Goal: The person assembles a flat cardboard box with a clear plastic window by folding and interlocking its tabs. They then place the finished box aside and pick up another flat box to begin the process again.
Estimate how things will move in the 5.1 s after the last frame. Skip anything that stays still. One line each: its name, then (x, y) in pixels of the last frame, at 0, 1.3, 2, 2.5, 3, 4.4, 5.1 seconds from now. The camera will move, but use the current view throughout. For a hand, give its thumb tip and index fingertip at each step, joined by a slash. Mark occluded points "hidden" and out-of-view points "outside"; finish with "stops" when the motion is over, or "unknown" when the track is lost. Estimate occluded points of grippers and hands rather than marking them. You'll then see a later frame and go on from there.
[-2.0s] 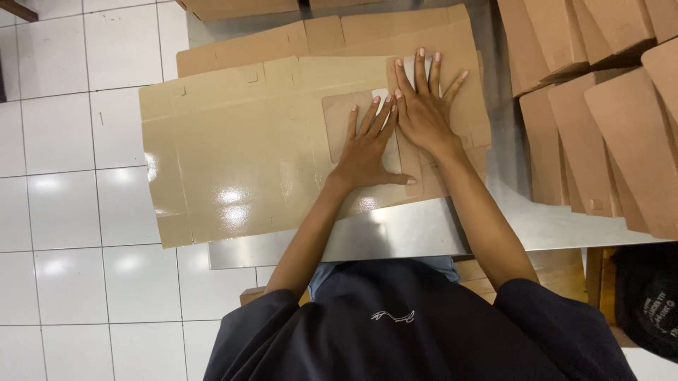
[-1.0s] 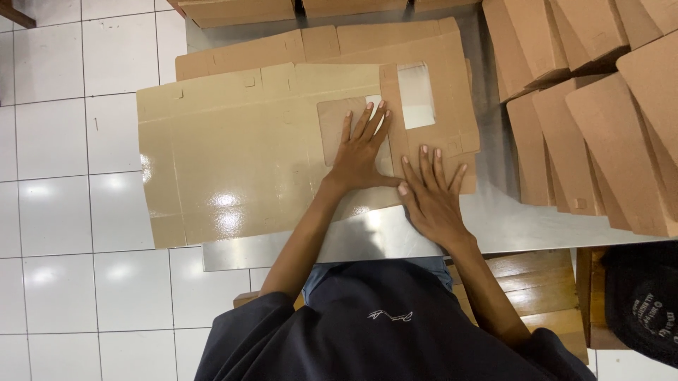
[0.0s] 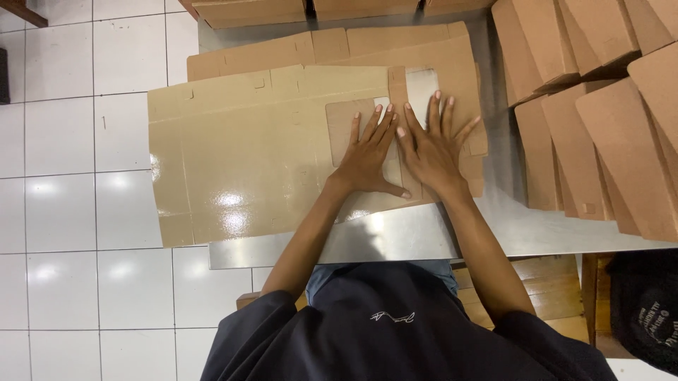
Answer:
flat cardboard box blank with clear window: (284, 155) (282, 156) (288, 158) (294, 163) (274, 189) (306, 137) (300, 140)
left hand: (411, 198)/(398, 117) (410, 197)/(401, 120) (391, 229)/(386, 185) (357, 207)/(371, 192) (367, 197)/(382, 187) (415, 132)/(409, 91) (411, 129)/(408, 92)
right hand: (397, 128)/(407, 105) (403, 199)/(408, 168) (424, 181)/(412, 177) (396, 191)/(416, 166) (411, 169)/(409, 168) (438, 114)/(431, 100) (425, 109)/(417, 101)

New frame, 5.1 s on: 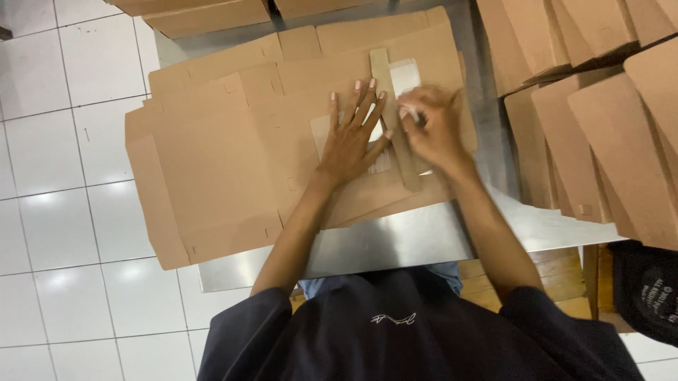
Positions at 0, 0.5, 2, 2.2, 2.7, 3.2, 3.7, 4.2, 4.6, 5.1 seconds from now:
left hand: (392, 134)/(386, 94) (394, 156)/(380, 94) (396, 186)/(384, 111) (394, 194)/(383, 115) (395, 193)/(385, 114) (393, 193)/(384, 114) (394, 192)/(384, 111) (395, 193)/(387, 112) stops
right hand: (406, 111)/(396, 104) (391, 80)/(406, 44) (393, 148)/(399, 71) (393, 155)/(398, 77) (398, 156)/(400, 76) (399, 157)/(399, 81) (400, 181)/(400, 94) (400, 175)/(396, 104) (391, 100)/(408, 101) (392, 125)/(408, 112)

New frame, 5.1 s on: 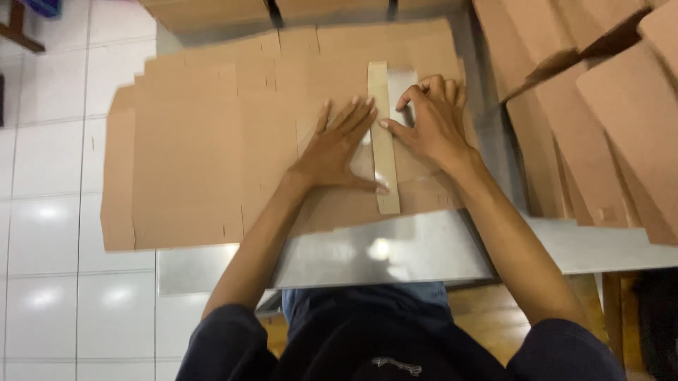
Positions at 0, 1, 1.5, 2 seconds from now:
left hand: (385, 196)/(377, 111) (384, 201)/(370, 93) unknown
right hand: (386, 123)/(403, 110) (367, 181)/(358, 124) (365, 174)/(357, 127) (363, 168)/(357, 122)

